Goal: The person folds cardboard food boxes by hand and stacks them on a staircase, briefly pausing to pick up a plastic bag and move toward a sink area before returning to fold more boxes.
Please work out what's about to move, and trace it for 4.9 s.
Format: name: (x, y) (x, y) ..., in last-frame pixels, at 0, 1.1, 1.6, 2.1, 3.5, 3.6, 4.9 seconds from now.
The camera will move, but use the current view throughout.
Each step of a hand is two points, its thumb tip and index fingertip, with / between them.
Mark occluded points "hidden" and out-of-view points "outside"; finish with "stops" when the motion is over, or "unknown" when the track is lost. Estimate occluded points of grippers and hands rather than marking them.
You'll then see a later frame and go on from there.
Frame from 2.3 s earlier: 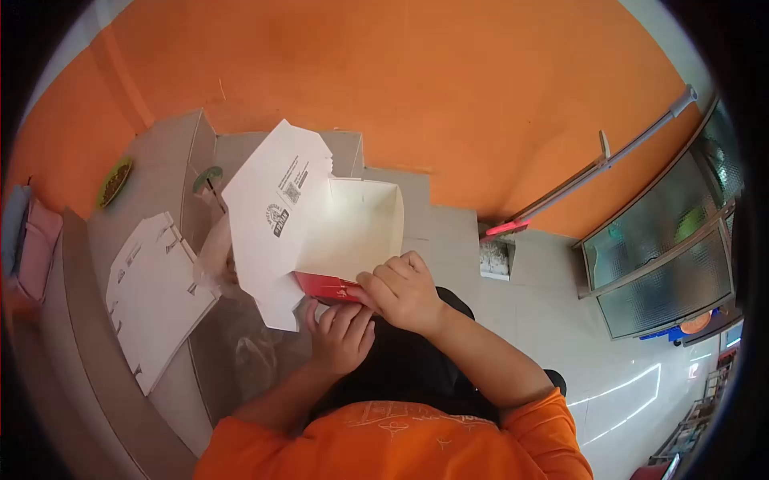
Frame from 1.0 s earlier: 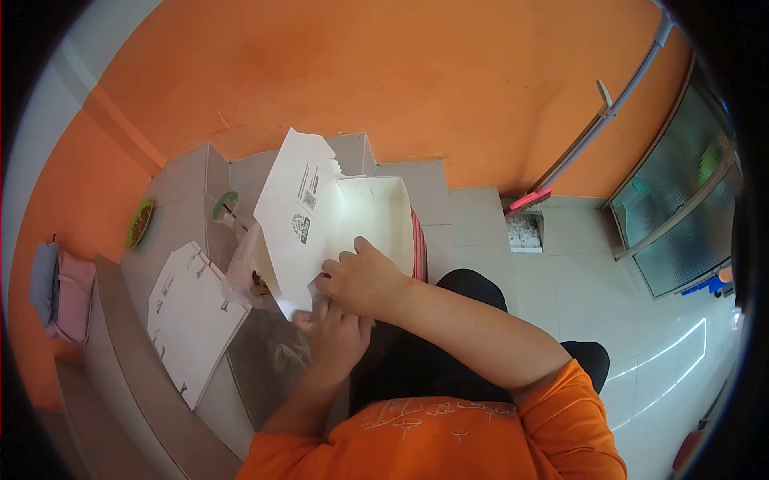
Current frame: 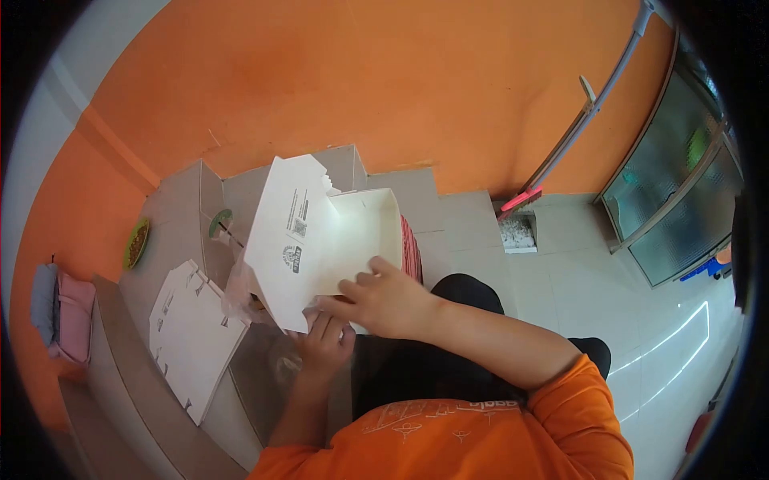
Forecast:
folded red and white food box: (329, 240) (316, 228) (322, 239) stops
flat red and white cardboard box blank: (195, 336) (195, 336) (195, 336) (195, 336) (189, 333) (188, 333) (43, 326)
left hand: (341, 321)/(342, 310) (382, 188)/(374, 193) (209, 265)/(188, 227) (244, 348)/(228, 324) stops
right hand: (354, 312)/(331, 301) (386, 308)/(360, 293) (486, 290)/(487, 266) (535, 316)/(537, 306) (530, 321)/(533, 313) (530, 321)/(533, 313) (522, 320)/(525, 311)

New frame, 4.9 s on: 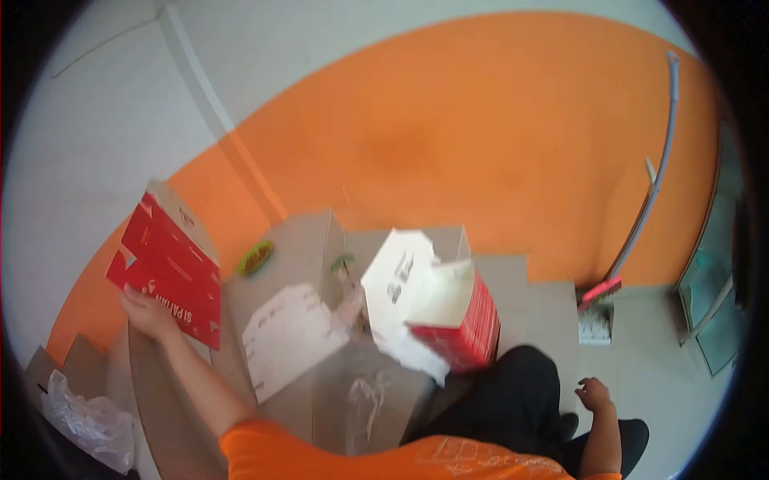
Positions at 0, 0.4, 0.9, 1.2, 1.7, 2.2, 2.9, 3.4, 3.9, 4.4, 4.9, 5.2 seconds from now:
flat red and white cardboard box blank: (171, 264) hidden hidden (630, 450) (653, 416) (650, 422) (653, 399) (645, 380) (628, 356) (638, 355) (637, 347) (646, 359)
left hand: (130, 285)/(130, 282) (464, 374)/(468, 334) (603, 473)/outside (579, 458)/(592, 462) (590, 455)/(592, 445) (586, 462)/(614, 447) (615, 387)/(623, 365) (612, 384)/(627, 362) (605, 371)/(608, 378) (588, 354)/(613, 363) (557, 329)/(583, 329) (569, 358)/(591, 343)
right hand: (575, 394)/(579, 387) (656, 377)/(652, 307) unknown

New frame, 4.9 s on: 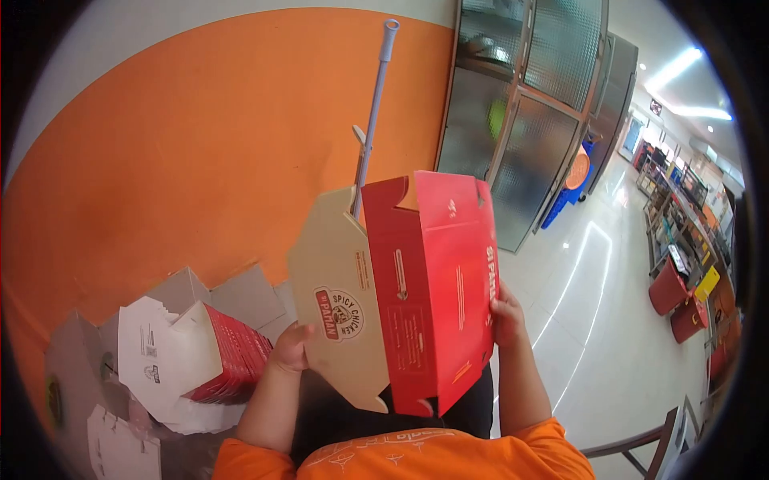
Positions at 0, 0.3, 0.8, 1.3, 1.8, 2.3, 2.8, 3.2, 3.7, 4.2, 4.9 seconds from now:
flat red and white cardboard box blank: (399, 294) (396, 309) (436, 261) (469, 346) (471, 329) (467, 330) (489, 337) (465, 344) (465, 341) (498, 319) (469, 349)
left hand: (306, 324)/(335, 307) (336, 342)/(350, 315) (413, 357)/(420, 335) (430, 391)/(449, 376) (461, 348)/(450, 336) (457, 343)/(460, 318) (437, 327)/(442, 323) (400, 321)/(411, 318) (397, 312)/(397, 301) (413, 313)/(409, 291) (433, 411)/(466, 383)
right hand: (495, 303)/(480, 273) (467, 296)/(468, 276) (464, 356)/(457, 332) (487, 410)/(481, 385) (488, 363)/(491, 370) (485, 363)/(501, 361) (497, 387)/(496, 379) (477, 414)/(480, 378) (519, 358)/(514, 354) (532, 362)/(537, 350) (507, 369)/(504, 373)

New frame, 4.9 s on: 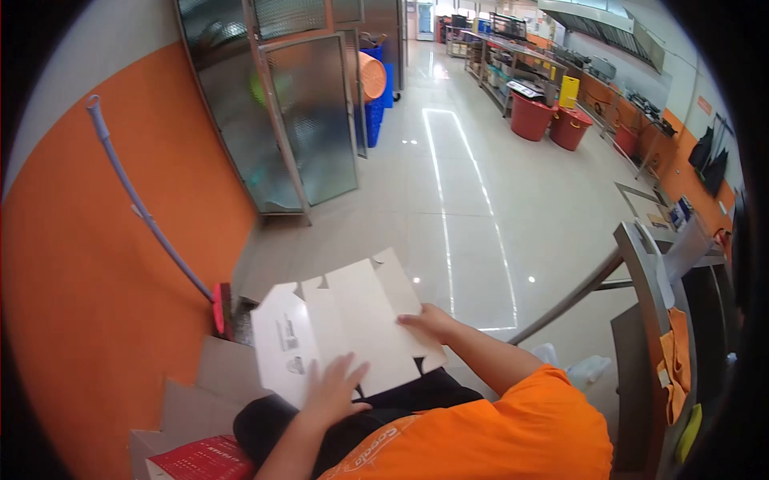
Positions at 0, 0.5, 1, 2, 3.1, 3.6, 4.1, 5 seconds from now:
flat red and white cardboard box blank: (346, 330) (354, 321) (346, 332) (339, 327) (354, 336) (354, 337) (363, 342) (352, 358)
left hand: (363, 406)/(366, 363) (348, 377)/(352, 360) (366, 374)/(360, 369) (360, 372)/(369, 353) (335, 330)/(333, 308) (333, 305)/(326, 294) (341, 314)/(337, 303) (323, 322)/(312, 284)
right hand: (398, 318)/(403, 319) (393, 384)/(379, 357) (396, 362)/(400, 353) (432, 336)/(429, 327) (382, 265)/(376, 275) (370, 267)/(364, 262) (391, 284)/(379, 280) (383, 312)/(372, 306)

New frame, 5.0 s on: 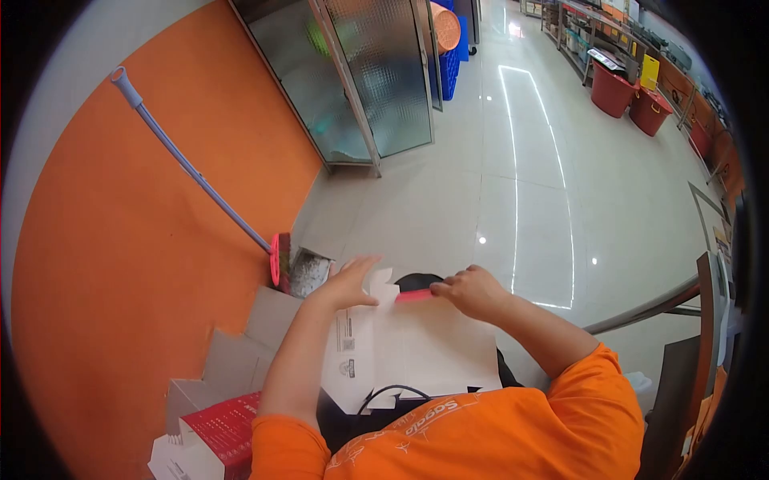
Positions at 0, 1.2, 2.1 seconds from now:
flat red and white cardboard box blank: (408, 342) (186, 267) outside
left hand: (383, 299)/(376, 254) outside/(158, 465) unknown
right hand: (450, 296)/(439, 287) (321, 208)/(304, 193) unknown

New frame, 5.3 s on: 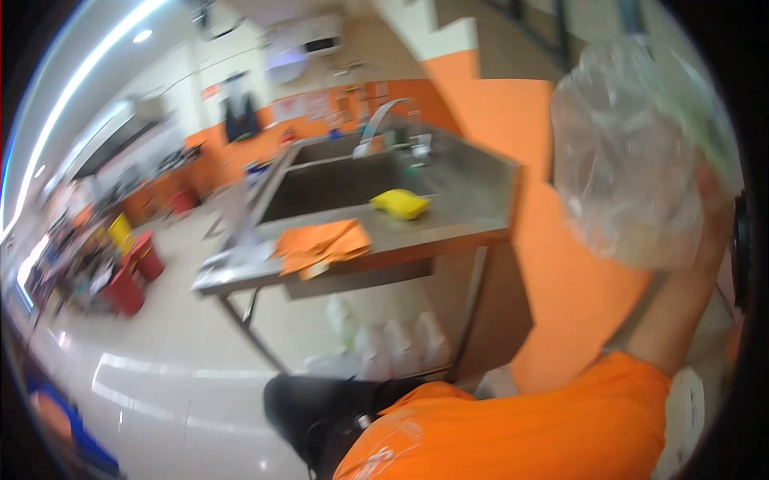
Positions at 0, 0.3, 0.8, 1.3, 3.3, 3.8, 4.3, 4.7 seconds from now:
green-lidded drink cup in a clear plastic bag: (643, 150) (283, 369) (193, 444) (217, 420) hidden hidden (665, 180) hidden
right hand: (659, 151)/(653, 133) (312, 379)/(291, 321) (266, 460)/(239, 448) (284, 452)/(248, 422) (499, 53)/(497, 56) unknown

